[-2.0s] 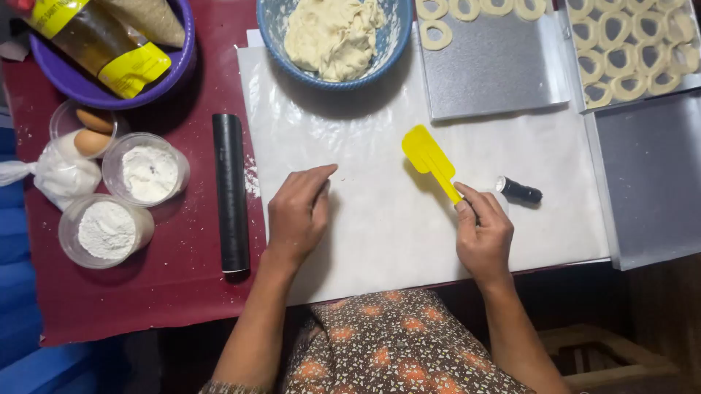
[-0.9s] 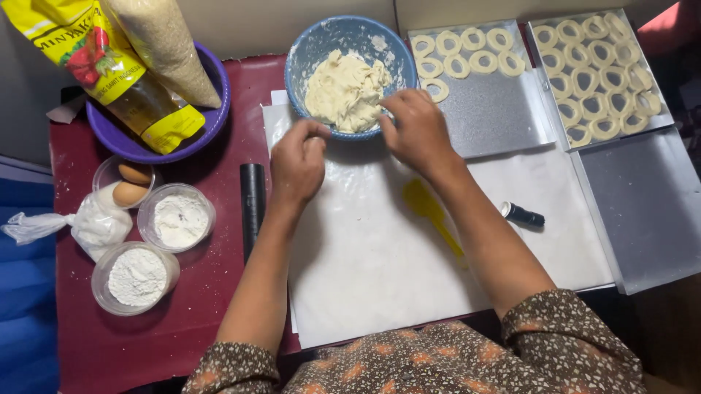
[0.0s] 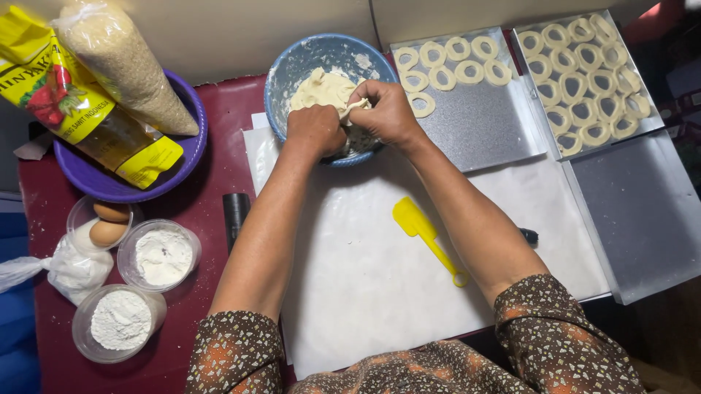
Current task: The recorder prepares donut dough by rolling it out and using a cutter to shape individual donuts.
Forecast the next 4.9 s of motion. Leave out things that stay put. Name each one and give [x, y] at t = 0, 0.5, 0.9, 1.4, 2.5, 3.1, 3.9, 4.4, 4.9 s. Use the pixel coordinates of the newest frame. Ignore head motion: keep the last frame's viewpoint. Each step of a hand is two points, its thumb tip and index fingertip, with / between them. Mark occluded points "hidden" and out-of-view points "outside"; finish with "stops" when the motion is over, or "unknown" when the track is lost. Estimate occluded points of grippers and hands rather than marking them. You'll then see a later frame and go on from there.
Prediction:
small piece of dough: [353, 112] [358, 115] [362, 104] [361, 107] [356, 110] [356, 122] [349, 212] [342, 270] hidden
left hand: [333, 132]/[329, 129] [334, 131]/[330, 129] [343, 127]/[330, 131] [356, 124]/[358, 113] [351, 126]/[350, 110] [346, 121]/[345, 108] [340, 200]/[357, 220] [347, 261]/[352, 266] [330, 265]/[364, 247]
right hand: [353, 114]/[352, 109] [367, 120]/[363, 114] [371, 98]/[368, 94] [359, 109]/[359, 104] [350, 123]/[356, 93] [362, 127]/[357, 124] [349, 238]/[346, 222] [393, 259]/[388, 246] [326, 280]/[325, 228]

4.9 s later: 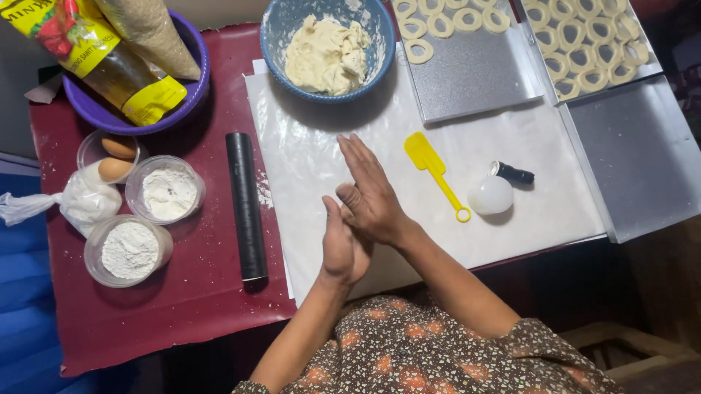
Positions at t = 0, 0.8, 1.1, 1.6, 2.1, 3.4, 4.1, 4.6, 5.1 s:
small piece of dough: hidden hidden [368, 220] [367, 220] [366, 220] hidden [378, 214] [353, 222] [360, 222]
left hand: [336, 197]/[369, 184] [345, 183]/[372, 171] [359, 192]/[385, 174] [358, 187]/[386, 167] [341, 188]/[366, 167] [349, 186]/[378, 172] [354, 190]/[391, 181] [333, 178]/[355, 164] [312, 174]/[334, 156]
right hand: [335, 200]/[333, 153] [337, 193]/[345, 142] [352, 165]/[352, 133] [358, 163]/[367, 130] [353, 190]/[352, 145] [360, 191]/[363, 155] [367, 173]/[369, 149] [348, 219]/[351, 172] [364, 238]/[356, 200]

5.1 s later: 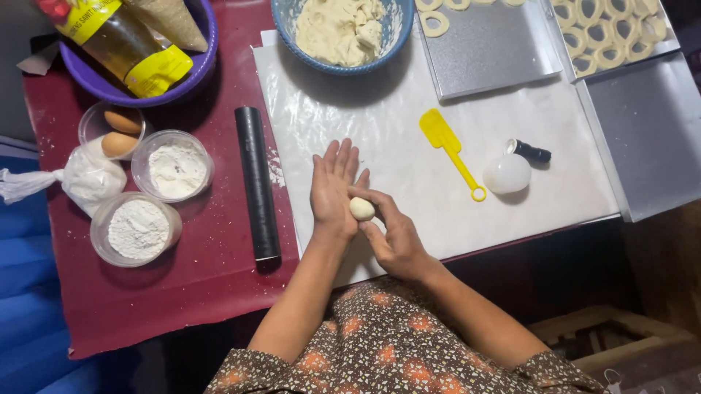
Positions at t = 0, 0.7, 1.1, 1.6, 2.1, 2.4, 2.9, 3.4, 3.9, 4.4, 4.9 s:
small piece of dough: [361, 208] [377, 198] [372, 202] [369, 210] [372, 204] [373, 211] [372, 209] [364, 205] [370, 200] [366, 209] [362, 208]
left hand: [311, 157]/[333, 139] [361, 198]/[373, 195] [370, 203]/[365, 193] [350, 186]/[359, 196] [356, 183]/[363, 191] [349, 182]/[357, 191] [352, 187]/[362, 204] [339, 179]/[347, 201] [341, 189]/[342, 185] [355, 180]/[353, 194] [341, 178]/[346, 194]
right hand: [366, 224]/[358, 185] [389, 186]/[378, 187] [377, 212]/[376, 196] [378, 210]/[371, 202] [374, 209]/[371, 205] [381, 218]/[377, 220] [381, 188]/[375, 197] [376, 186]/[368, 197] [376, 206]/[376, 198] [369, 180]/[362, 191] [366, 181]/[367, 189]

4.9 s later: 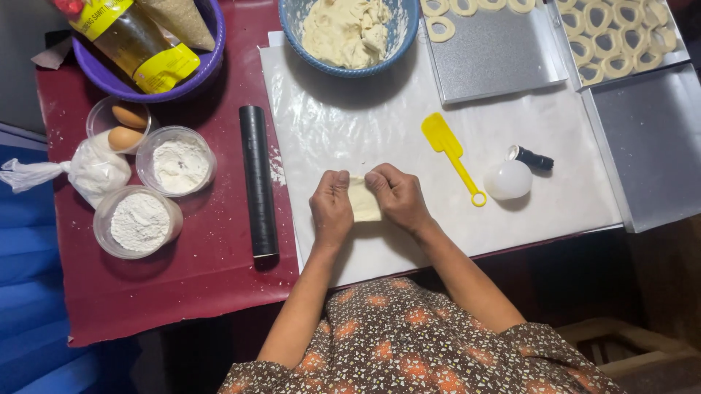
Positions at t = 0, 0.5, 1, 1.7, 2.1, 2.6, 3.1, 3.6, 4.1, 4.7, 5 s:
small piece of dough: [364, 199] [360, 193] [368, 185] [377, 175] stops
black rolling pin: [259, 182] [259, 182] [259, 182] [272, 163] [376, 190] [370, 167] [370, 180] [376, 217] [381, 204] [382, 171] [380, 151]
left hand: [345, 170]/[350, 188] [352, 170]/[343, 181] [328, 172]/[321, 166] [278, 210]/[254, 185] [363, 210]/[366, 177] [351, 142]/[334, 107] [354, 173]/[327, 137] [359, 239]/[343, 202] [345, 212]/[355, 183] [369, 145]/[352, 114] [364, 117]/[346, 94]
right hand: [369, 175]/[370, 183] [365, 167]/[372, 174] [383, 154]/[386, 159] [416, 162]/[414, 162] [396, 184]/[404, 160] [379, 137]/[392, 104] [381, 166]/[409, 125] [394, 237]/[418, 195] [410, 230]/[423, 199] [395, 155]/[419, 121] [392, 125]/[417, 89]

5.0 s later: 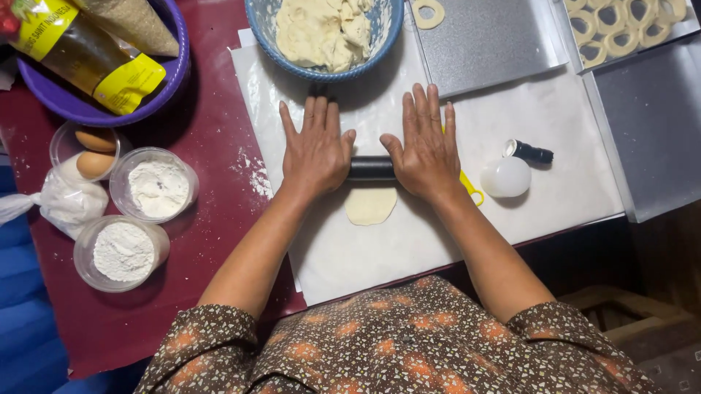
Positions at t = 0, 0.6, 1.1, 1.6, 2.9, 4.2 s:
black rolling pin: [370, 169] [375, 226] [380, 237] [385, 198] [351, 199] [372, 225]
left hand: [351, 133]/[330, 106] [361, 245]/[339, 207] [338, 227]/[357, 207] [382, 151]/[376, 122] [336, 220]/[318, 193] [351, 241]/[324, 206]
right hand: [382, 140]/[408, 97] [396, 247]/[424, 204] [410, 270]/[421, 247] [406, 197]/[432, 167] [385, 206]/[380, 181] [391, 243]/[407, 194]

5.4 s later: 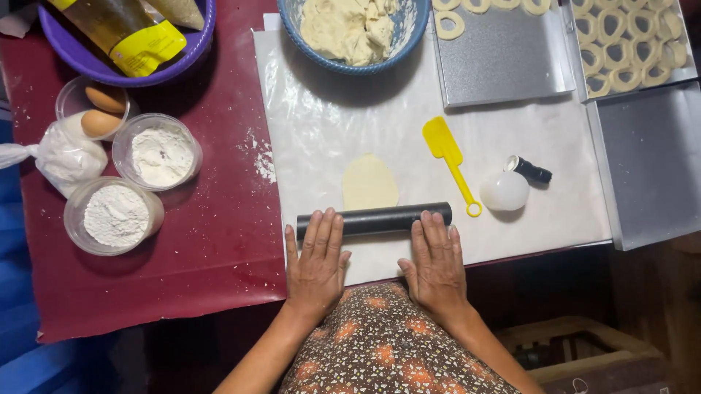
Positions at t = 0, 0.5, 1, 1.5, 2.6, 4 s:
black rolling pin: [373, 221] [369, 207] [240, 135] [248, 138] [255, 174] [256, 139]
white dome-shaped cutter: [504, 190] [504, 190] [511, 174] [507, 172] [514, 187] [506, 173]
left hand: [347, 252]/[337, 217] [344, 244]/[330, 214] [258, 183]/[218, 155] [271, 183]/[230, 155] [276, 209]/[242, 191] [324, 186]/[316, 154]
right hand: [401, 261]/[417, 223] [456, 232]/[460, 218] [495, 185]/[536, 158] [488, 185]/[533, 155] [316, 196]/[293, 179] [495, 183]/[521, 148]

